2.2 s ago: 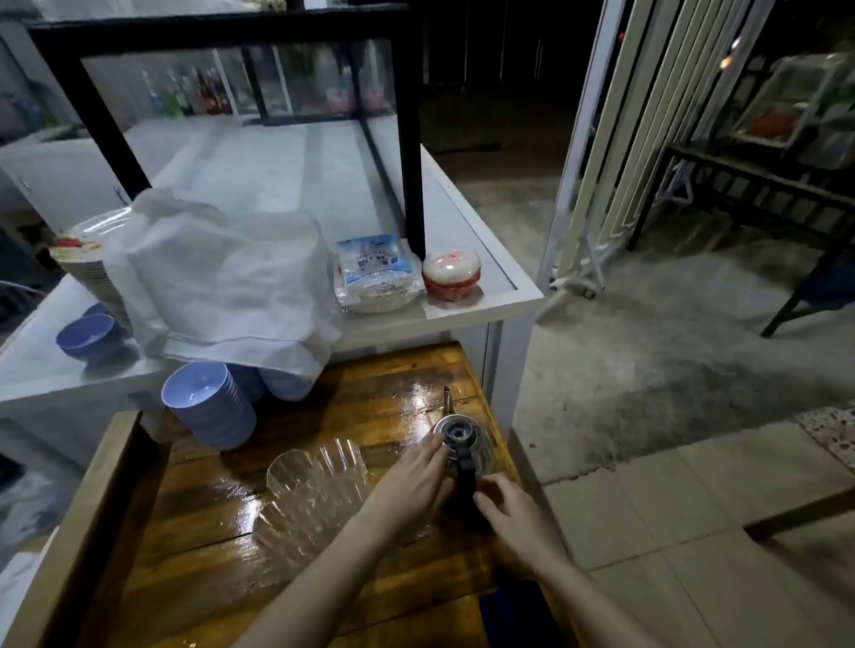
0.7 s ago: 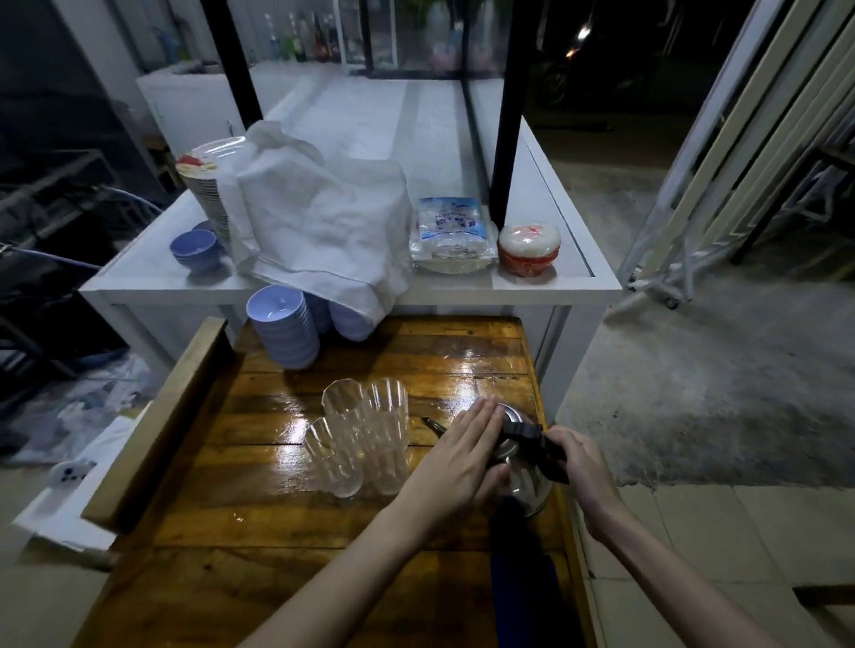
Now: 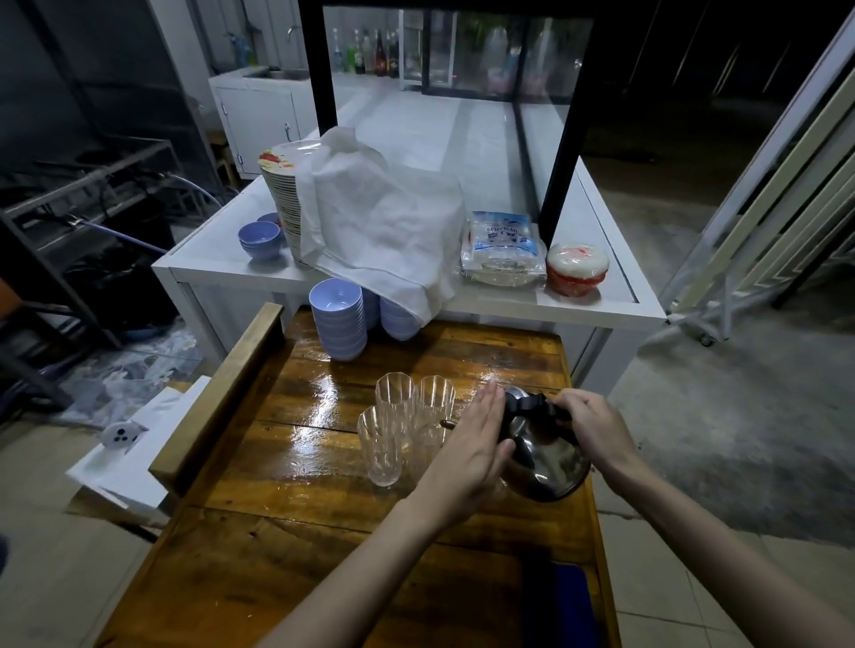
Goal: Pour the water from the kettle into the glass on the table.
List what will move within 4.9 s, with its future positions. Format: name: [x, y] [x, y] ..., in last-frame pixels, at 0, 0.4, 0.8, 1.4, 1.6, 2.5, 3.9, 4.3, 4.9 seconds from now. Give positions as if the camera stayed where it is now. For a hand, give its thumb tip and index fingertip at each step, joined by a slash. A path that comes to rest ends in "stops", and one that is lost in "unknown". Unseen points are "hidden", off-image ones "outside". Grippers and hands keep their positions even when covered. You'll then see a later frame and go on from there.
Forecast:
stainless steel kettle with black handle: [538, 446] [550, 435] [559, 426] [557, 421] [555, 419] [555, 415] [530, 430] [501, 414] [482, 410]
left hand: [514, 436]/[502, 385] [519, 427]/[502, 377] [525, 420]/[505, 371] [522, 415]/[501, 368] [520, 414]/[497, 368] [521, 413]/[498, 367] [512, 408]/[503, 361] [469, 403]/[459, 352] [450, 405]/[437, 354]
right hand: [554, 391]/[549, 424] [561, 374]/[564, 408] [564, 362]/[573, 398] [556, 359]/[560, 392] [553, 358]/[557, 390] [546, 354]/[551, 384] [557, 373]/[546, 400] [516, 351]/[516, 386] [496, 345]/[498, 379]

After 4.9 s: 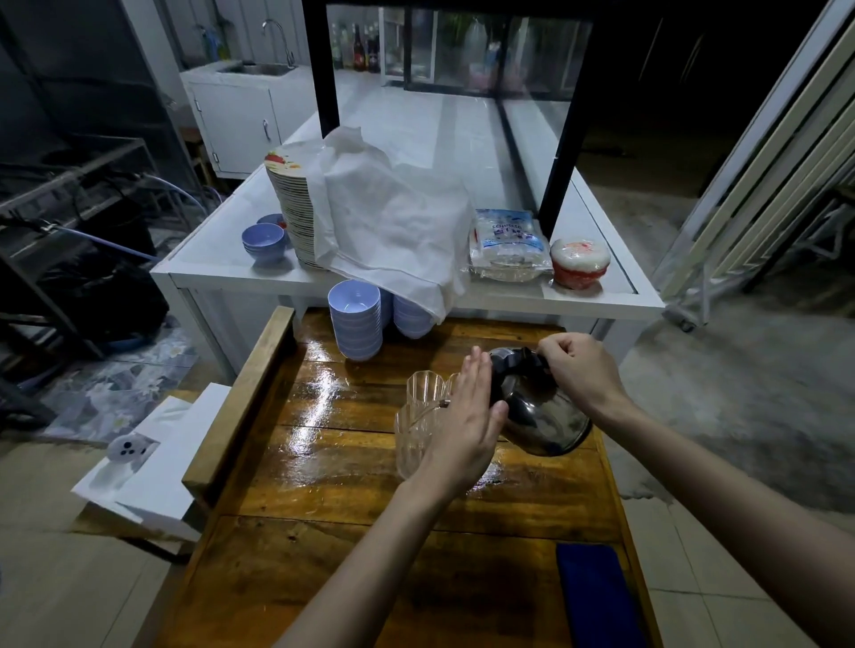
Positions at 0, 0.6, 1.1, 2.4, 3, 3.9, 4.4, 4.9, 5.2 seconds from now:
stainless steel kettle with black handle: [537, 404] [535, 397] [538, 394] [535, 386] [552, 396] [573, 365] [571, 360] stops
left hand: [502, 400]/[484, 352] [499, 396]/[477, 349] [501, 396]/[478, 349] [498, 390]/[472, 344] [523, 387]/[507, 338] [543, 363]/[522, 324] [537, 362]/[514, 326] stops
right hand: [541, 341]/[549, 373] [533, 333]/[539, 364] [529, 329]/[534, 361] [519, 318]/[533, 351] [563, 337]/[568, 365] [574, 311]/[586, 334] [559, 305]/[571, 331] [553, 299]/[561, 325] [552, 298]/[559, 323]

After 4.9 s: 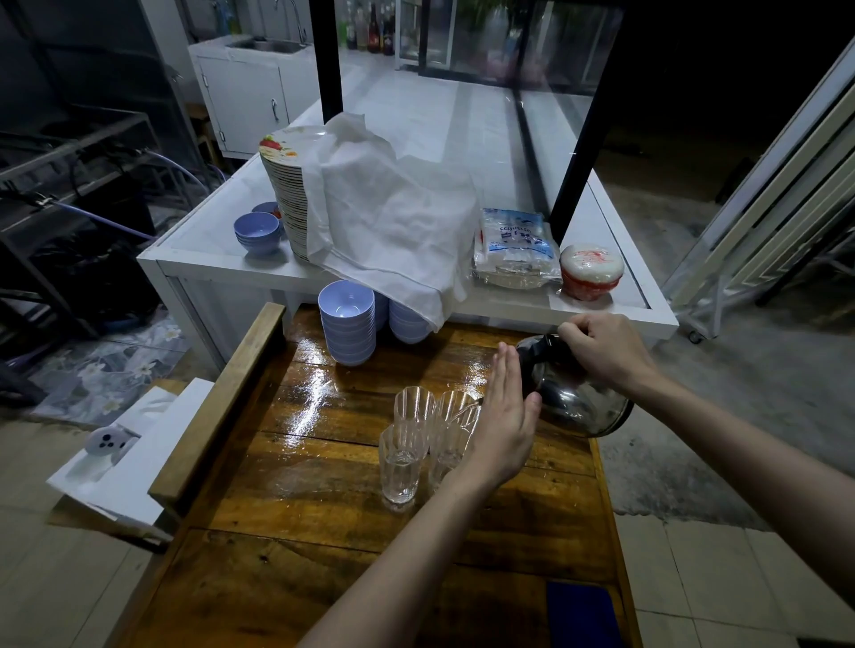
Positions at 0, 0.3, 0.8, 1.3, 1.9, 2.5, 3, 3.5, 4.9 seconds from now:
stainless steel kettle with black handle: [574, 389] [573, 388] [574, 385] [577, 391] [580, 391] [578, 398] [543, 379] [520, 373] [494, 358]
left hand: [536, 391]/[511, 346] [534, 389]/[510, 345] [533, 387]/[507, 342] [537, 390]/[513, 345] [539, 391]/[515, 345] [545, 382]/[530, 334] [509, 372]/[487, 325] [487, 377]/[456, 335] [467, 377]/[429, 340]
right hand: [561, 323]/[567, 353] [560, 322]/[566, 351] [559, 316]/[573, 347] [566, 324]/[578, 356] [568, 321]/[569, 352] [595, 336]/[605, 364] [545, 315]/[549, 348] [503, 312]/[503, 330] [466, 306]/[487, 321]

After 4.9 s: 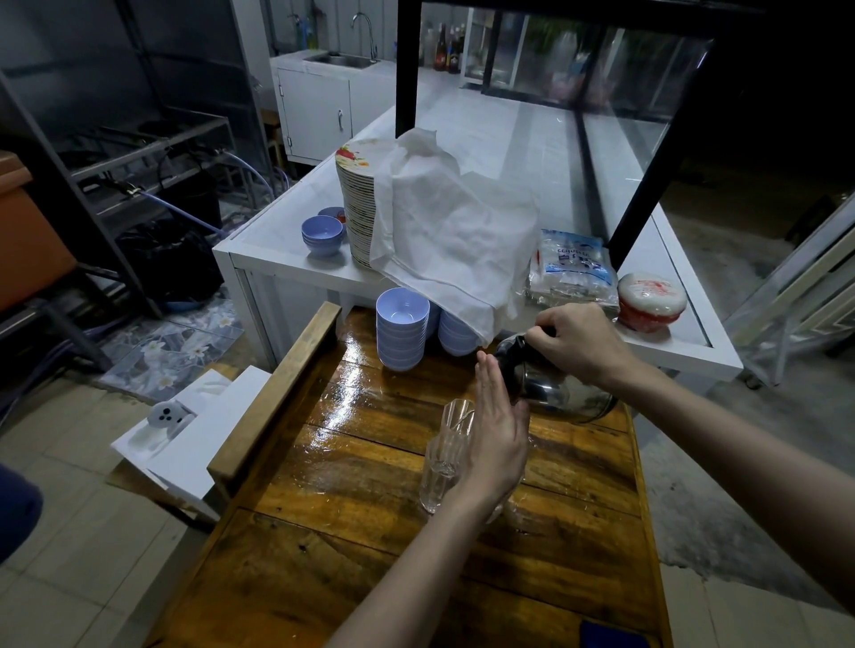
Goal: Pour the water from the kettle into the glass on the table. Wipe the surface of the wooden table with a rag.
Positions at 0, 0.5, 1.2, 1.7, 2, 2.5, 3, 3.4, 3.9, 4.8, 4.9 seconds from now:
stainless steel kettle with black handle: [554, 381] [552, 377] [541, 372] [534, 368] [530, 368] [553, 385] [609, 437] [608, 478] [607, 485] [604, 476] [604, 476]
left hand: [525, 397]/[489, 355] [525, 397]/[487, 356] [519, 400]/[477, 359] [514, 397]/[469, 357] [510, 399]/[466, 359] [525, 397]/[493, 353] [601, 421]/[596, 372] [622, 466]/[622, 420] [632, 485]/[639, 443] [589, 578]/[601, 543] [557, 618]/[567, 580]
right hand: [530, 326]/[548, 343] [523, 326]/[546, 343] [506, 331]/[532, 348] [498, 332]/[525, 348] [497, 333]/[524, 350] [534, 332]/[551, 355] [645, 394]/[640, 420] [659, 456]/[639, 472] [665, 484]/[654, 486] [634, 575]/[635, 561] [611, 617]/[608, 599]

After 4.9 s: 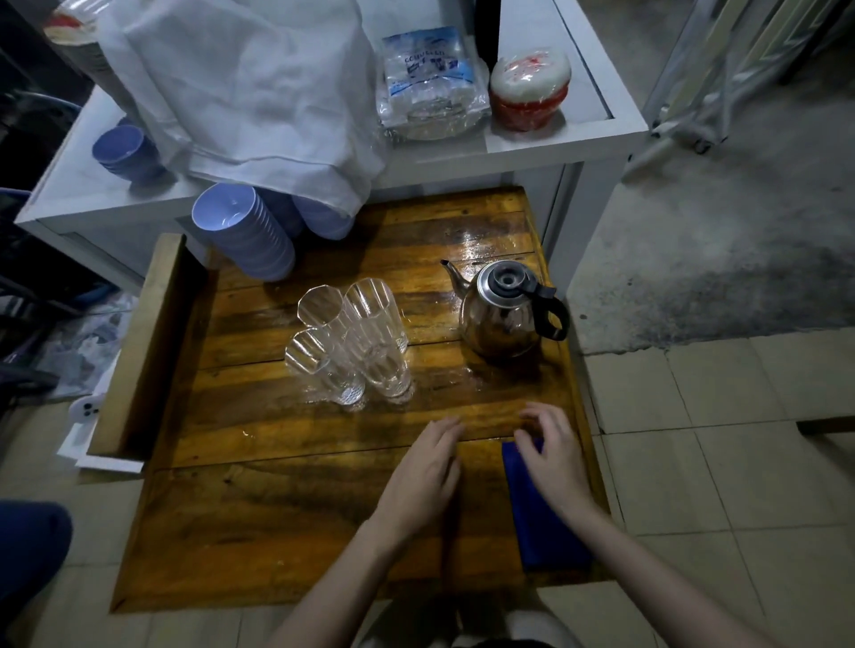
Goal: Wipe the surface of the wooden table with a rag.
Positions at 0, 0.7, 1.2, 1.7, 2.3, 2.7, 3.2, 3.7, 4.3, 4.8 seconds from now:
folded blue rag: [544, 505] [509, 512] [492, 471] [397, 487] [400, 477] [366, 526] [311, 512] [229, 558] [249, 552] [143, 589]
left hand: [459, 455]/[466, 418] [378, 553]/[379, 510] [364, 531]/[362, 490] [364, 532]/[361, 490] [255, 538]/[249, 508] [185, 529]/[176, 508] [172, 513]/[162, 492] [171, 513]/[161, 492] [169, 515]/[161, 492] [147, 524]/[148, 494]
right hand: [519, 432]/[516, 417] [506, 498]/[528, 456] [494, 453]/[514, 414] [406, 483]/[414, 438] [405, 466]/[423, 423] [403, 533]/[396, 482] [337, 504]/[361, 458] [278, 571]/[278, 518] [307, 564]/[309, 510] [212, 600]/[189, 567]

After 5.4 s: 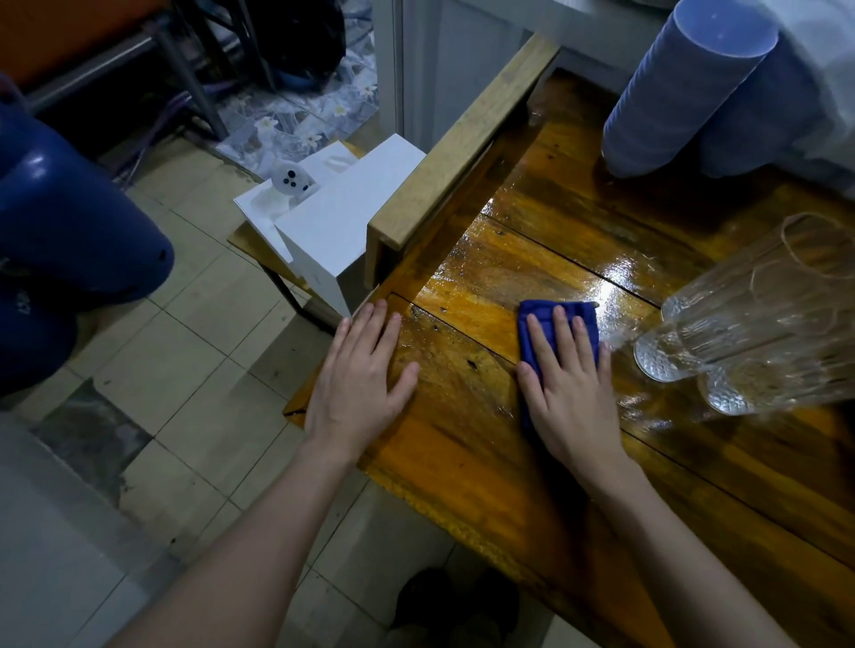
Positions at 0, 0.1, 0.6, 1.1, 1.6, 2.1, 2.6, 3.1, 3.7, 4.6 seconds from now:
folded blue rag: [558, 349] [566, 359] [437, 394] [569, 314] [512, 329] [512, 376] [509, 242] [492, 349] [543, 290] [458, 272]
left hand: [414, 359]/[395, 310] [418, 363]/[394, 309] [387, 349]/[392, 310] [386, 349]/[390, 310] [402, 362]/[411, 319] [402, 357]/[412, 318] [400, 358]/[411, 318] [399, 356]/[411, 316] [400, 354]/[410, 317] [395, 351]/[395, 309]
right hand: [525, 362]/[540, 316] [531, 380]/[548, 333] [410, 441]/[407, 384] [540, 327]/[556, 283] [475, 344]/[494, 297] [494, 403]/[502, 349] [473, 253]/[495, 218] [471, 377]/[486, 327] [496, 303]/[523, 267] [424, 296]/[439, 255]

